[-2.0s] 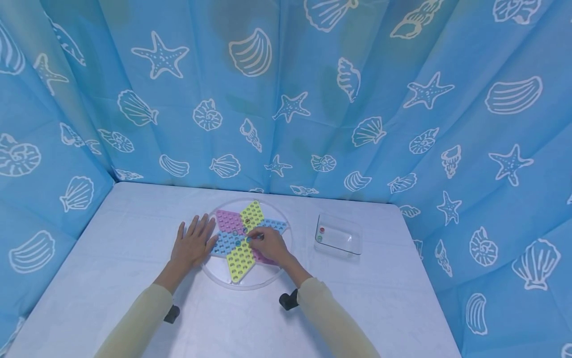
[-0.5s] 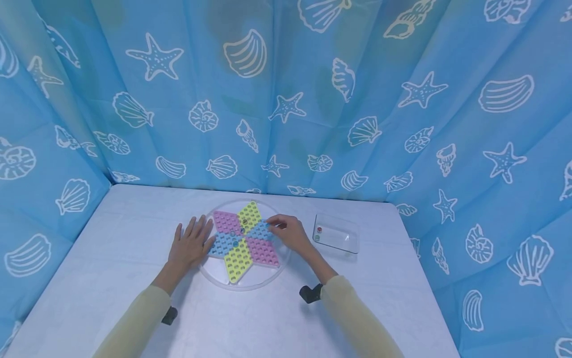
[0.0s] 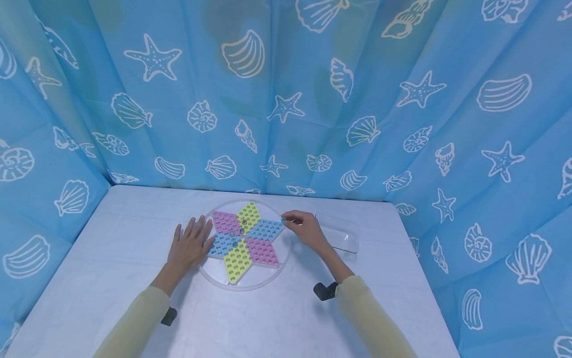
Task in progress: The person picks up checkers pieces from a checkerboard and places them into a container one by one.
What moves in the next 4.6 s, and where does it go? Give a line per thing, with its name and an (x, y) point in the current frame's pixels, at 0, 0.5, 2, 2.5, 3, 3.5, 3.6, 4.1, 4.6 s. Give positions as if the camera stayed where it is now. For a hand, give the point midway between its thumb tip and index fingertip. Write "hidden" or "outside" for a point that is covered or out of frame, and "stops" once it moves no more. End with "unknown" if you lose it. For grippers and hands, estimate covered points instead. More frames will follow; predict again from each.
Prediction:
light blue glass marble: (283, 221) (301, 220) (320, 231) (320, 234) hidden hidden hidden hidden hidden
right hand: (288, 218) (305, 217) (326, 229) (325, 234) (324, 237) (324, 238) (324, 237) (322, 225) (312, 219)

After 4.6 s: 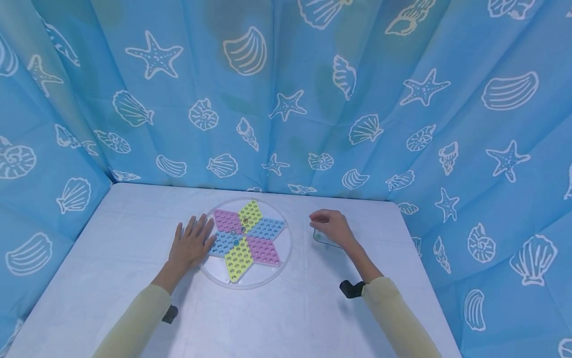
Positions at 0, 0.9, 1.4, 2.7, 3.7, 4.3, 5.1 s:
blue glass marble: (236, 242) (236, 242) (236, 242) (236, 242) (236, 242) (244, 236) (273, 224)
right hand: (314, 218) (287, 222) (271, 227) (246, 239) (242, 240) (251, 234) (279, 223)

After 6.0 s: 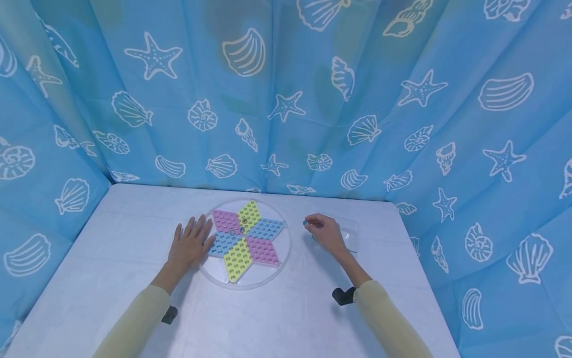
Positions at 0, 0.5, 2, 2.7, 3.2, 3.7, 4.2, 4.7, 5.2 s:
blue glass marble: (306, 223) (319, 223) (322, 233) (322, 236) hidden hidden hidden (333, 245) (333, 245)
right hand: (309, 220) (321, 220) (325, 234) (325, 234) (324, 226) (308, 221) (285, 221) (268, 219) (259, 216)

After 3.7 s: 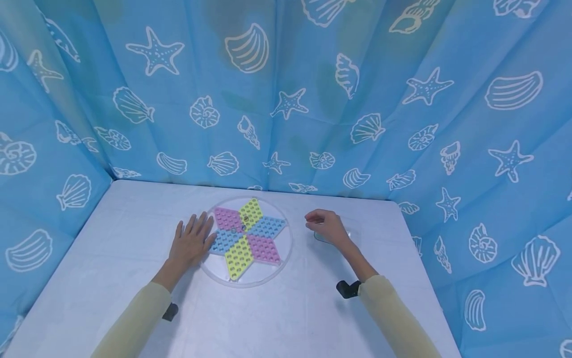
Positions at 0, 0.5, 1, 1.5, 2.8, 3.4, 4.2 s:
reddish glass marble: (246, 219) (246, 219) (246, 219) (246, 219) (246, 218) (254, 214) (261, 212)
right hand: (309, 219) (286, 219) (269, 218) (261, 214) (251, 216) (259, 213) (266, 211)

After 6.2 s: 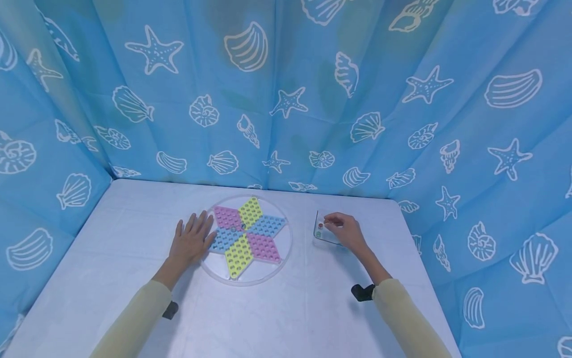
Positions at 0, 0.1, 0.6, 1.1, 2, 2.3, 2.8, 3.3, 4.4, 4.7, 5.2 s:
reddish glass marble: (325, 221) (326, 223) (326, 232) (324, 235) (324, 235) (324, 235) (324, 235) hidden hidden (334, 247) (334, 247)
right hand: (328, 219) (329, 220) (330, 228) (327, 231) (327, 232) (327, 233) (328, 231) (327, 217) (281, 217) (270, 220) (258, 222)

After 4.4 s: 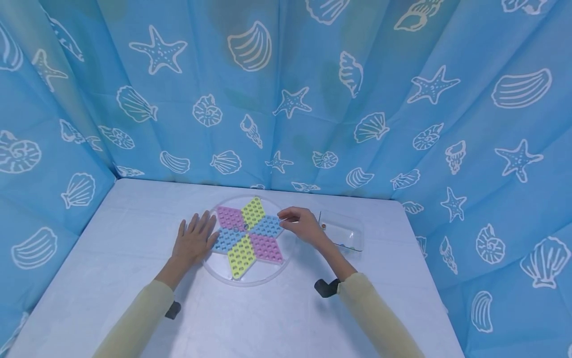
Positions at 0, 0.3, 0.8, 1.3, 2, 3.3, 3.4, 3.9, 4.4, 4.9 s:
dark glass marble: (246, 226) (246, 226) (246, 226) (246, 226) (246, 226) (263, 220) (266, 219) (282, 213) (300, 213) (321, 219)
right hand: (284, 218) (273, 220) (261, 222) (256, 223) (251, 224) (269, 219) (271, 219) (286, 212) (304, 211) (323, 218)

